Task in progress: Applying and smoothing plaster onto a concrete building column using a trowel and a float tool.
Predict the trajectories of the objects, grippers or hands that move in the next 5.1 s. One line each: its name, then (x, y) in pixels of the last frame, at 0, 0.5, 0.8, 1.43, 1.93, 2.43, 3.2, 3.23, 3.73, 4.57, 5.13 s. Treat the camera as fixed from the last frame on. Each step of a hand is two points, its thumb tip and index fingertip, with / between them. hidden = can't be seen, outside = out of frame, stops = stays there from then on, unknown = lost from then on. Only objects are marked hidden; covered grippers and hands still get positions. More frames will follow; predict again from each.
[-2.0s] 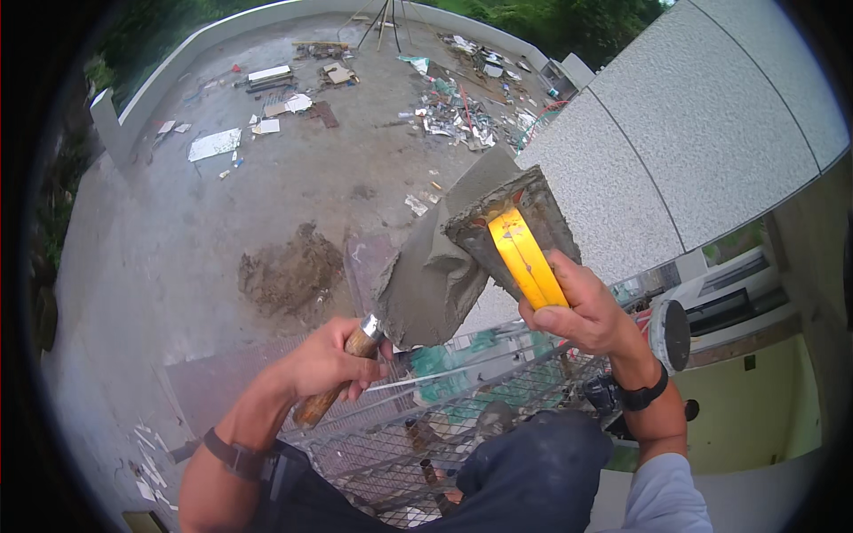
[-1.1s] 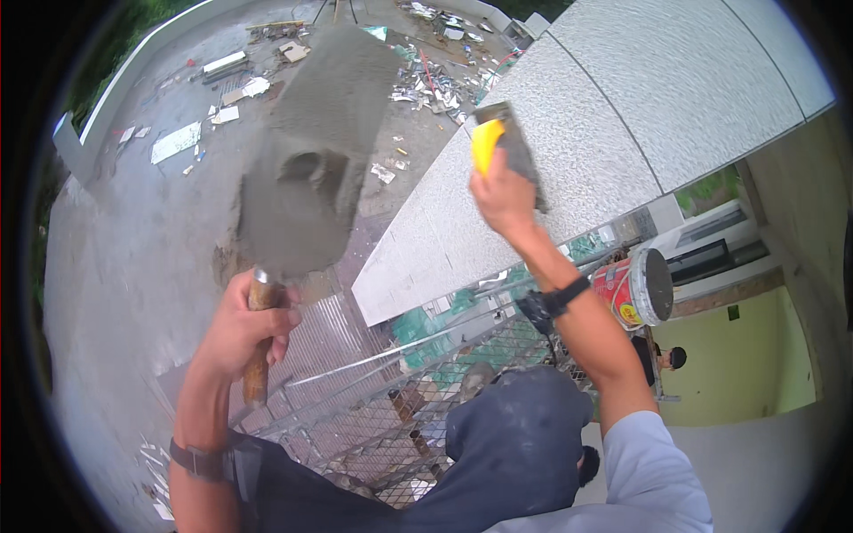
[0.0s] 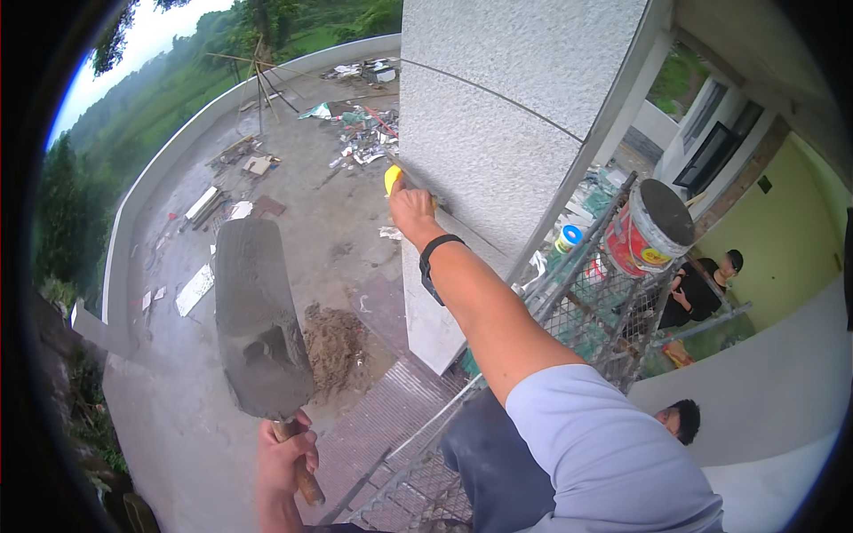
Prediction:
wooden-handled metal trowel: (264, 346) (273, 333) (260, 342) (244, 353) (288, 323) (315, 314) (393, 311) (390, 308) (413, 331) (368, 310) (378, 307)
yellow-handled plastering float: (404, 187) (428, 222) (441, 203) (397, 210) (448, 231) (501, 273) (479, 322) (482, 325) (463, 306) (480, 250) (508, 264)
left hand: (309, 435)/(303, 423) (314, 427)/(307, 414) (306, 432)/(299, 418) (299, 441)/(290, 428) (321, 410)/(316, 398) (337, 395)/(334, 385) (413, 401)/(407, 393) (409, 397)/(403, 389) (404, 405)/(397, 397) (371, 390)/(364, 382) (377, 387)/(367, 383)
right hand: (401, 205)/(406, 186) (427, 241)/(430, 220) (434, 225)/(439, 196) (384, 228)/(398, 202) (428, 251)/(446, 227) (495, 293)/(497, 286) (501, 303)/(487, 323) (505, 305)/(491, 325) (474, 354)/(474, 325) (467, 263)/(480, 250) (499, 284)/(515, 268)

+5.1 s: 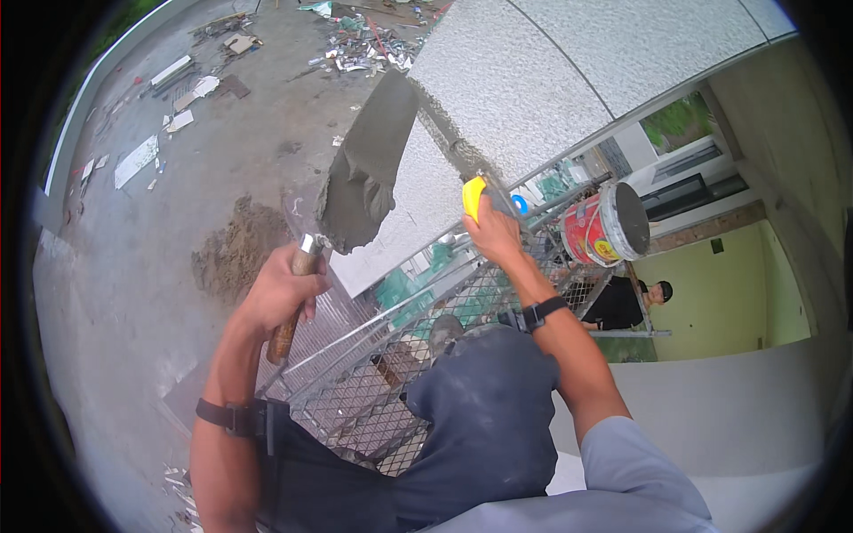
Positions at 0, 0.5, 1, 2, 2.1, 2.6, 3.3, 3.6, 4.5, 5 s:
wooden-handled metal trowel: (357, 193) (337, 174) (315, 165) (372, 191) (381, 189) (440, 243) (439, 199) (463, 205) (373, 203) (383, 196)
yellow-handled plastering float: (482, 200) (435, 173) (466, 159) (490, 227) (511, 234) (530, 202) (533, 253) (536, 238) (594, 167) (629, 165)
left hand: (329, 282)/(319, 275) (320, 274)/(311, 264) (303, 268)/(295, 259) (347, 271)/(340, 264) (354, 273)/(348, 267) (412, 327)/(410, 316) (398, 298)/(395, 288) (380, 295)/(393, 277) (344, 286)/(344, 284) (350, 283)/(349, 276)
right hand: (467, 215)/(487, 206) (419, 192)/(436, 181) (435, 180)/(458, 169) (476, 243)/(492, 225) (498, 249)/(511, 232) (562, 210)/(530, 213) (527, 302)/(544, 268) (520, 283)/(541, 248) (568, 165)/(579, 170) (605, 170)/(619, 174)

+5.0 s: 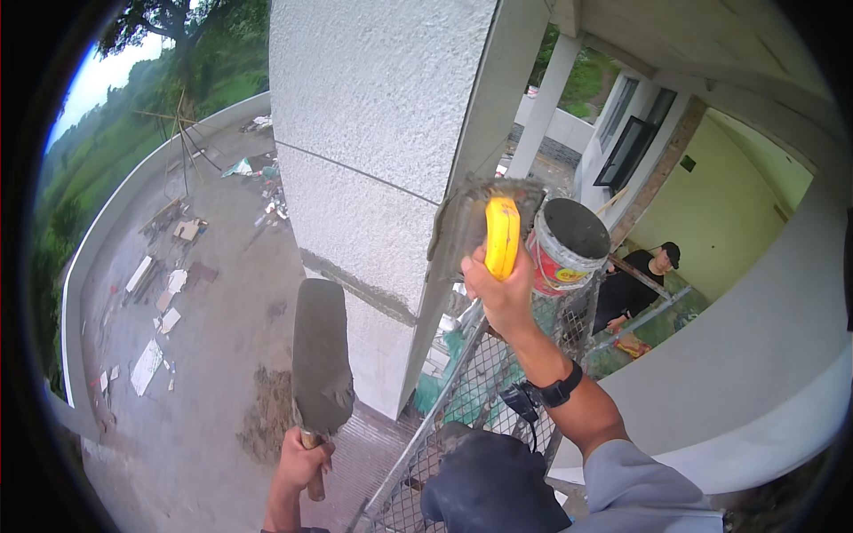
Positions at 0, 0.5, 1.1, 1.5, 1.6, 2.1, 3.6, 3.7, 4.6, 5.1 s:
wooden-handled metal trowel: (321, 373) (323, 373) (322, 372) (322, 371) (318, 369) (299, 365) (301, 364) (302, 364) (311, 356) (299, 350)
yellow-handled plastering float: (490, 233) (511, 199) (520, 174) (408, 189) (386, 217) (392, 263) (542, 85) (555, 85) (466, 44) outside
left hand: (332, 450)/(328, 446) (332, 450)/(325, 446) (331, 449)/(322, 443) (332, 446)/(325, 440) (330, 446)/(322, 440) (319, 440)/(312, 431) (320, 443)/(312, 433) (320, 443)/(312, 433) (324, 437)/(324, 430) (315, 431)/(314, 421)
right hand: (467, 259)/(486, 248) (480, 217)/(496, 213) (494, 183)/(506, 176) (395, 222)/(403, 202) (385, 242)/(391, 223) (390, 291)/(395, 273) (524, 99)/(532, 88) (533, 95)/(542, 86) (465, 66)/(478, 57) (471, 6)/outside

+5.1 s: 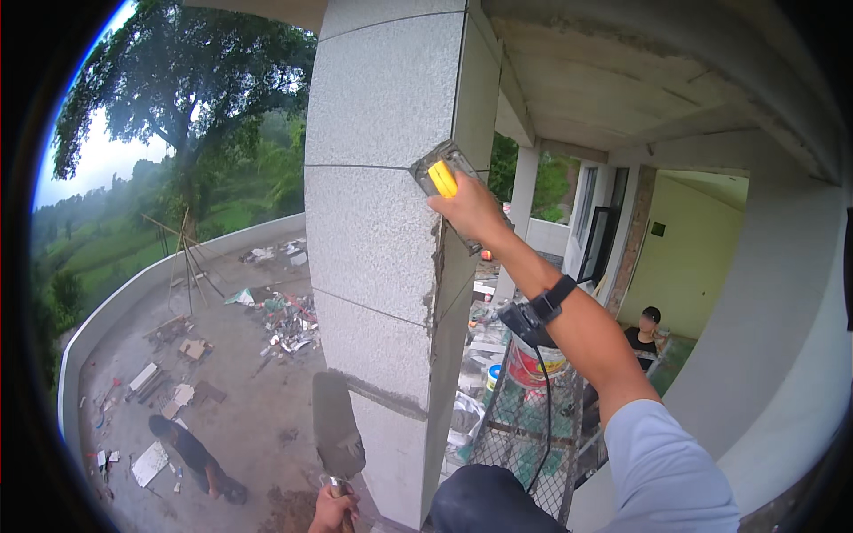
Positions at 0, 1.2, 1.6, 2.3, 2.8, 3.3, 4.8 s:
yellow-handled plastering float: (449, 191) (492, 168) (482, 165) (437, 203) (436, 246) (466, 207) (393, 435)
right hand: (430, 203)/(448, 188) (486, 166)/(494, 164) (477, 158)/(485, 158) (435, 224)/(441, 205) (433, 273)/(439, 248) (458, 212)/(465, 208) (409, 463)/(389, 435)

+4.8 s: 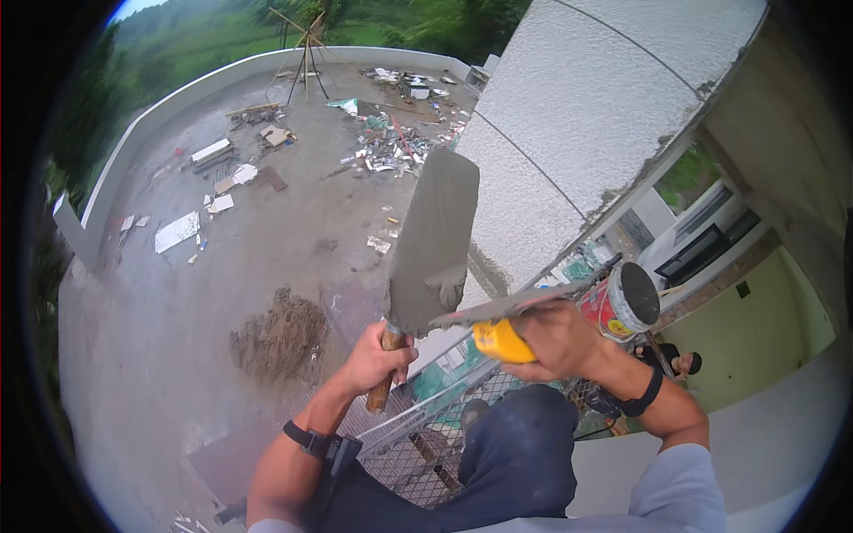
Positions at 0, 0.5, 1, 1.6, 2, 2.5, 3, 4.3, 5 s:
wooden-handled metal trowel: (426, 266) (474, 290) (437, 290) (443, 294) (439, 286) (352, 330) (403, 324) (343, 320) (296, 347)
yellow-handled plastering float: (509, 320) (537, 297) (708, 187) (764, 81) (758, 85) (774, 57) (788, 57) hidden hidden
left hand: (416, 355)/(409, 346) (406, 362)/(405, 348) (390, 346)/(393, 333) (423, 374)/(415, 390) (467, 384)/(456, 408) (354, 439)/(343, 461) (403, 434)/(391, 441) (341, 464)/(332, 468) (302, 494)/(294, 512)
right hand: (504, 359)/(507, 318) (524, 333)/(513, 305) (663, 208)/(685, 170) (775, 94)/(763, 93) (774, 95)/(763, 98) (794, 68)/(780, 66) unknown

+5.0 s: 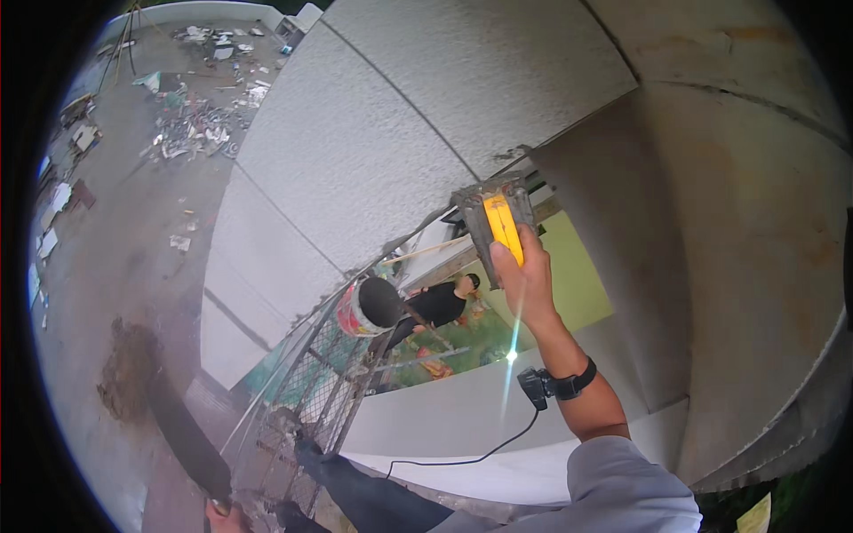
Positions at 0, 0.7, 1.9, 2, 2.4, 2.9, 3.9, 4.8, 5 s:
wooden-handled metal trowel: (195, 450) (210, 459) (263, 425) (255, 407) (293, 404) (315, 492) (282, 447) (288, 453) (283, 448)
yellow-handled plastering float: (500, 227) (395, 272) (381, 398) (407, 385) (412, 396) (517, 353) (601, 136) (559, 184) hidden
left hand: (234, 505)/(236, 513) (246, 509)/(238, 507) (317, 511)/(308, 501) (311, 501)/(302, 492) (314, 506)/(308, 496) (294, 517)/(278, 499) (285, 522)/(284, 515) stops
right hand: (491, 245)/(497, 241) (384, 288)/(395, 278) (389, 390)/(380, 398) (429, 406)/(410, 394) (434, 438)/(420, 417) (509, 394)/(510, 378) (639, 146)/(616, 134) (591, 192)/(570, 181) unknown

